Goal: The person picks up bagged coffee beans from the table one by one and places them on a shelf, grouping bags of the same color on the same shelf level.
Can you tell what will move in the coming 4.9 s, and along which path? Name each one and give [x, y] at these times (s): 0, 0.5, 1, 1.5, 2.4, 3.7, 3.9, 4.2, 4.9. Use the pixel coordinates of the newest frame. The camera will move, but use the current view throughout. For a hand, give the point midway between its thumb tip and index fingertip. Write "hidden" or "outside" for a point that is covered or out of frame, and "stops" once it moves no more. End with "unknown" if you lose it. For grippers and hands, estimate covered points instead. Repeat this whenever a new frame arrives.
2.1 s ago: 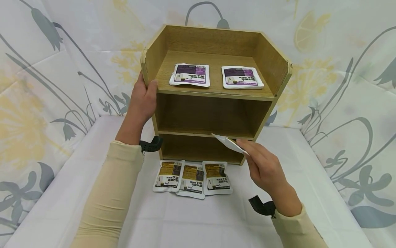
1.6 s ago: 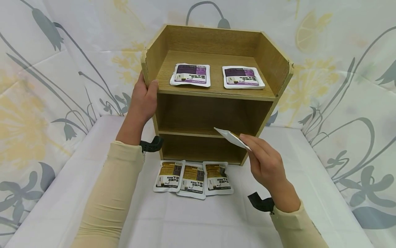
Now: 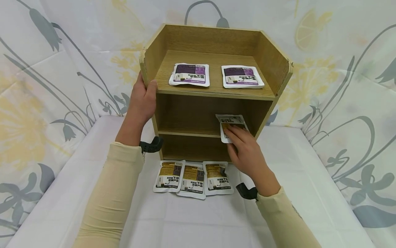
yellow and white coffee bag: [233, 128] [232, 122] [231, 118] stops
right hand: [228, 136] [226, 129] [225, 125] [225, 125] [222, 143] [211, 180] [211, 183] [211, 183] [216, 175]

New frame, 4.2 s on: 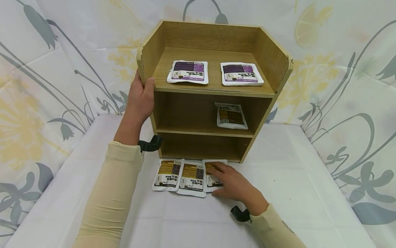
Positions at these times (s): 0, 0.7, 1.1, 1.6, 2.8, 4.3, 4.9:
yellow and white coffee bag: [217, 176] [218, 171] [218, 169] [219, 166] [213, 156] [198, 135] [192, 130]
right hand: [211, 182] [215, 174] [218, 171] [221, 165] [218, 156] [202, 142] [193, 137]

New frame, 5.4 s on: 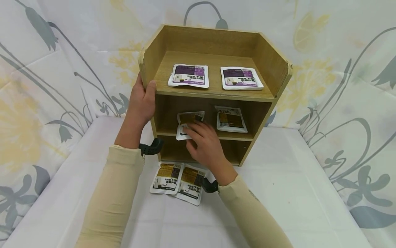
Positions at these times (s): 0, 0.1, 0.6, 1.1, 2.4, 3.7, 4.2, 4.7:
yellow and white coffee bag: [191, 125] [190, 124] [189, 118] stops
right hand: [187, 134] [187, 132] [184, 126] [184, 123] [183, 150] [164, 183] stops

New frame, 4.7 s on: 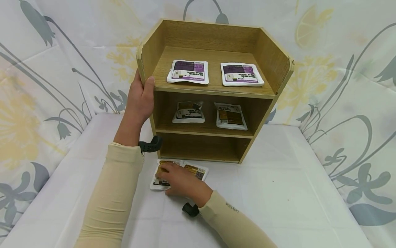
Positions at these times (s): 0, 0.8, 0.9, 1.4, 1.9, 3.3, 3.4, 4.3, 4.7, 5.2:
yellow and white coffee bag: [166, 174] [169, 171] [169, 170] [172, 165] [175, 156] [178, 146] stops
right hand: [163, 183] [165, 173] [166, 172] [169, 165] [173, 157] [173, 152] [173, 152] [174, 151] [176, 155] [179, 168]

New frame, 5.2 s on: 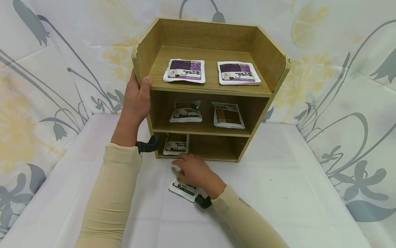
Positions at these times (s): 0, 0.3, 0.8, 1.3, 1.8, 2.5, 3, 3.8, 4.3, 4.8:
yellow and white coffee bag: [187, 181] [187, 181] [187, 180] [188, 179] [192, 173] [195, 168] [200, 164] [209, 155] [215, 152] [218, 152]
right hand: [176, 168] [178, 174] [177, 184] [180, 184] [185, 174] [191, 169] [197, 164] [209, 155] [214, 153] [213, 156]

